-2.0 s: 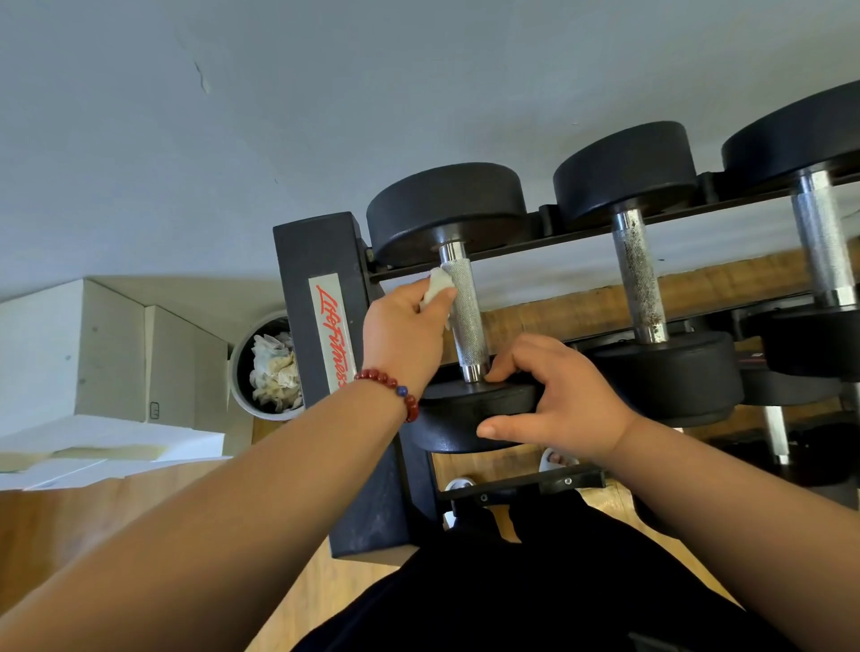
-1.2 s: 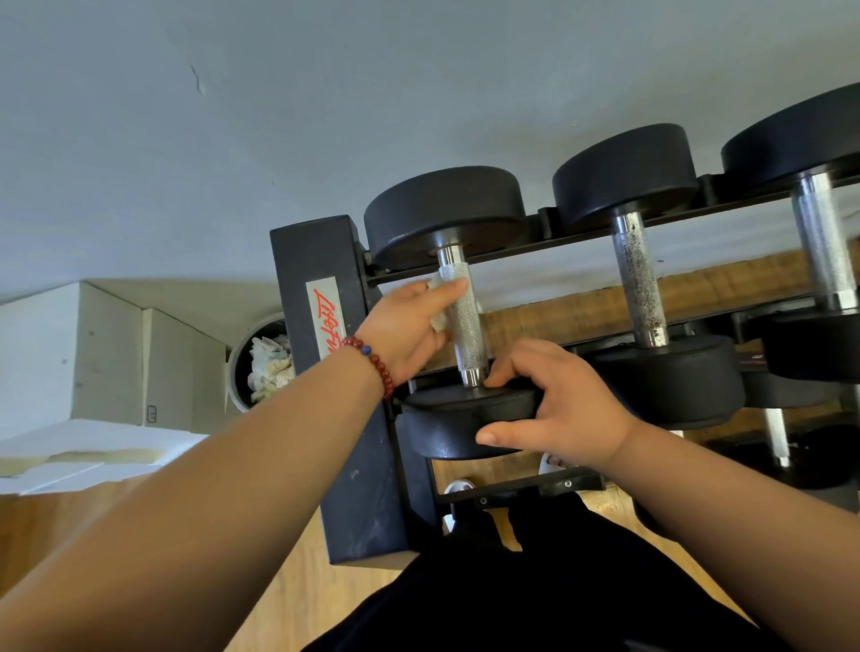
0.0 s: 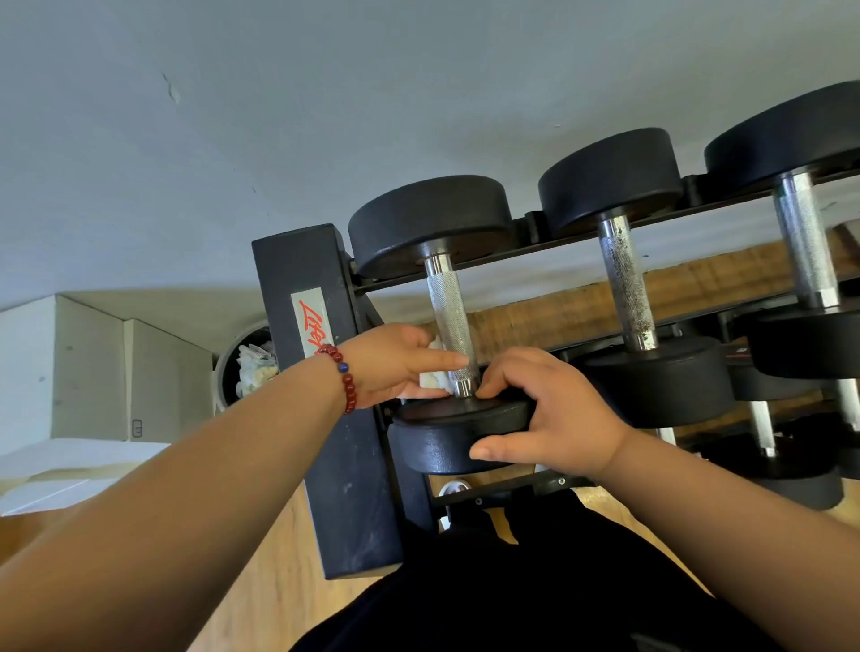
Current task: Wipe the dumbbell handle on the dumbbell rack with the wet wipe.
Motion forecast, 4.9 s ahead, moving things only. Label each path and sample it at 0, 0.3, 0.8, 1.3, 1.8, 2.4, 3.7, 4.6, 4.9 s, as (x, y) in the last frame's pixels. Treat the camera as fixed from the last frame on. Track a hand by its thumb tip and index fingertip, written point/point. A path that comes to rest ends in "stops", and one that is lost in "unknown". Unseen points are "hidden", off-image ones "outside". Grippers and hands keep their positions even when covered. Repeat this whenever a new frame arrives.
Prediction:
white wet wipe: (435, 374) (429, 344) (418, 302) (418, 287) (430, 352) (462, 338) (627, 258) (628, 295) (627, 272)
left hand: (470, 358)/(468, 357) (451, 339)/(455, 334) (429, 298)/(431, 293) (428, 284)/(434, 282) (444, 347)/(452, 356) (450, 328)/(453, 310) (657, 332)/(622, 312) (654, 330)/(621, 325) (641, 333)/(608, 321)
right hand: (471, 442)/(479, 397) (471, 445)/(480, 399) (471, 444)/(478, 397) (472, 444)/(481, 399) (471, 442)/(481, 399) (492, 354)/(495, 298) (686, 290)/(628, 258) (688, 319)/(646, 306) (675, 291)/(632, 273)

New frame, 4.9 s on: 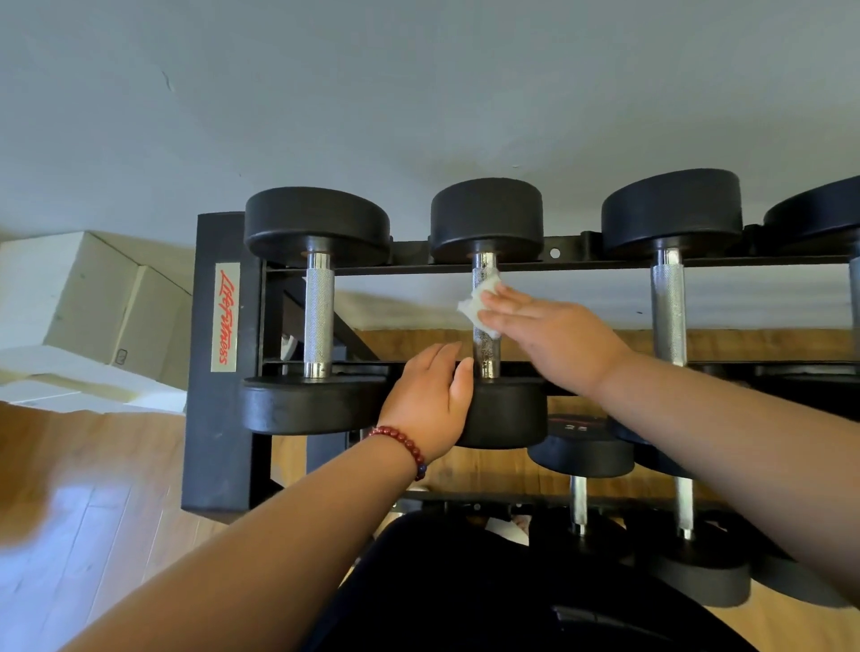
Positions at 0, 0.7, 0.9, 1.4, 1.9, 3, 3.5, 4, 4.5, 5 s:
white wet wipe: (480, 304) (508, 294) (510, 329) (506, 323) (506, 317) (511, 306) (510, 294) (510, 310) (513, 318) (511, 311)
left hand: (465, 359)/(461, 346) (471, 359)/(468, 347) (471, 357)/(467, 342) (468, 352)/(470, 335) stops
right hand: (522, 332)/(481, 306) (504, 297)/(497, 284) (503, 324)/(494, 315) (503, 317)/(486, 307) (499, 314)/(481, 305) (507, 306)/(490, 293) (506, 302)/(502, 279) (495, 294)/(500, 303) (501, 301)/(501, 291) (501, 296)/(505, 283)

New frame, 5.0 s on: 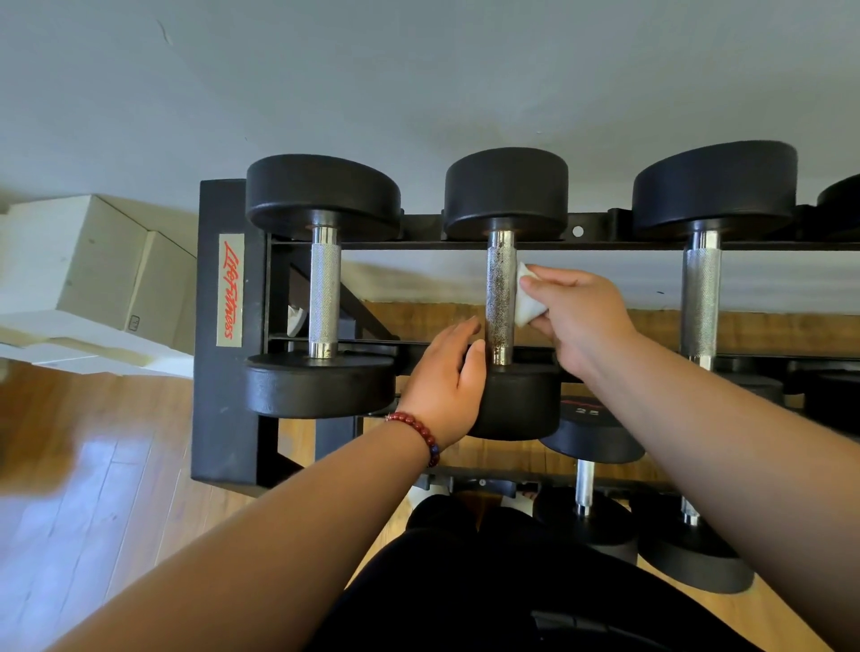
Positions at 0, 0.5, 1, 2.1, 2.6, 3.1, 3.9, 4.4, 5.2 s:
white wet wipe: (528, 296) (526, 273) (527, 337) (528, 337) (529, 340) (532, 327) (489, 291) (491, 257) (492, 292)
right hand: (517, 279)/(523, 265) (518, 263)/(523, 244) (515, 319)/(518, 305) (517, 323)/(518, 310) (520, 327)/(515, 311) (531, 316)/(526, 298) (528, 334)/(487, 312) (537, 286)/(494, 265) (532, 318)/(492, 304)

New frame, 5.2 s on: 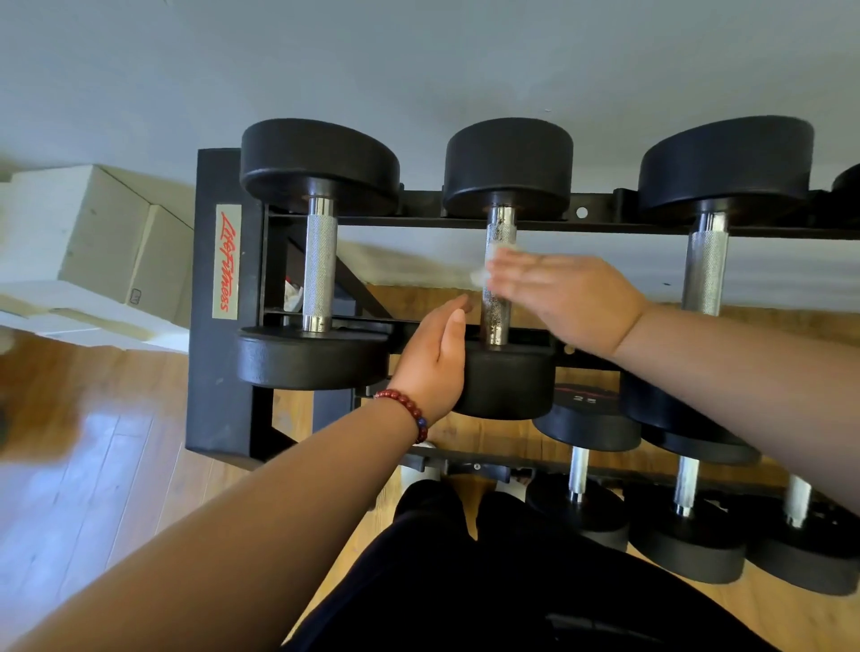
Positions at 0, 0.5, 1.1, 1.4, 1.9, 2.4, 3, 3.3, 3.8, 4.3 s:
white wet wipe: (489, 270) (493, 317) (492, 308) (487, 293) (491, 229) (492, 279) (441, 274) (468, 278) (470, 299) (462, 312)
left hand: (459, 309)/(466, 295) (448, 312)/(454, 299) (446, 312)/(456, 299) (447, 311)/(456, 299) (449, 313)/(457, 299) (454, 293)/(443, 264) (430, 256)/(431, 254) (469, 271)/(469, 262) (476, 301)/(487, 298) (463, 318)/(477, 310)
right hand: (529, 299)/(489, 282) (531, 322)/(501, 327) (533, 317)/(501, 325) (528, 302)/(488, 304) (535, 240)/(494, 236) (498, 270)/(484, 253) (496, 316)/(498, 297) (494, 322)/(497, 303) (502, 325)/(508, 308) (470, 349)/(499, 304)

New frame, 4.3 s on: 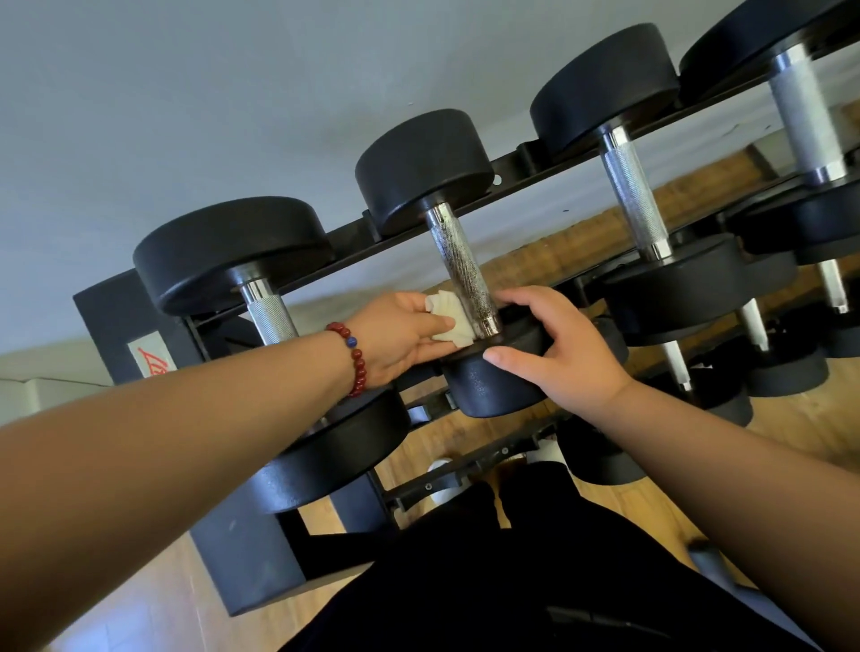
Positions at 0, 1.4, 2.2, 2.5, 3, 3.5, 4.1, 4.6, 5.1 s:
white wet wipe: (450, 319) (437, 279) (426, 254) (426, 252) (429, 266) (426, 254) (424, 248) (434, 278) (446, 302)
left hand: (453, 324)/(463, 309) (446, 286)/(451, 274) (431, 262)/(440, 249) (430, 259)/(437, 245) (432, 269)/(441, 254) (430, 265)/(446, 247) (428, 253)/(440, 243) (437, 278)/(451, 270) (446, 303)/(463, 296)
right hand: (489, 348)/(486, 294) (490, 345)/(489, 299) (462, 319)/(505, 250) (469, 317)/(495, 262) (471, 316)/(492, 266) (471, 316)/(487, 269) stops

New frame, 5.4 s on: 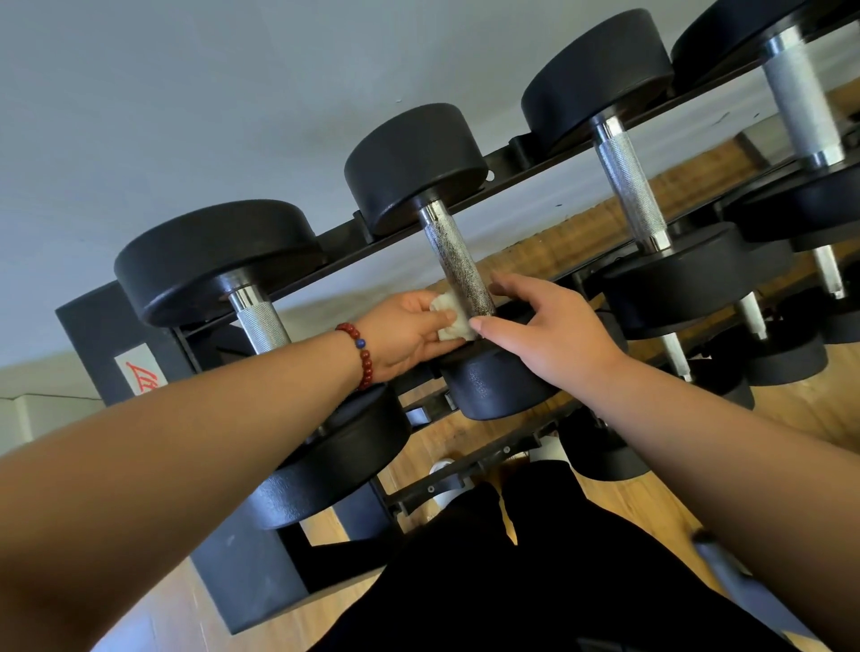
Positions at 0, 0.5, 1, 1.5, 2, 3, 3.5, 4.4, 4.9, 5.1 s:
white wet wipe: (453, 317) (444, 322) (442, 290) (554, 268) (641, 237) (621, 204) (619, 209) (608, 155) (628, 182) (662, 178)
left hand: (451, 316)/(469, 306) (438, 323)/(457, 314) (428, 291)/(444, 271) (517, 324)/(542, 264) (625, 267)/(627, 219) (616, 203)/(637, 192) (618, 211)/(640, 203) (604, 157)/(631, 144) (611, 188)/(624, 169) (651, 180)/(662, 155)
right hand: (472, 319)/(485, 272) (472, 318)/(485, 272) (512, 281)/(488, 277) (623, 285)/(624, 239) (686, 249)/(697, 179) (693, 247)/(668, 206) (691, 247)/(670, 201) (691, 246)/(671, 197) (706, 191)/(696, 148) (679, 168)/(663, 138)

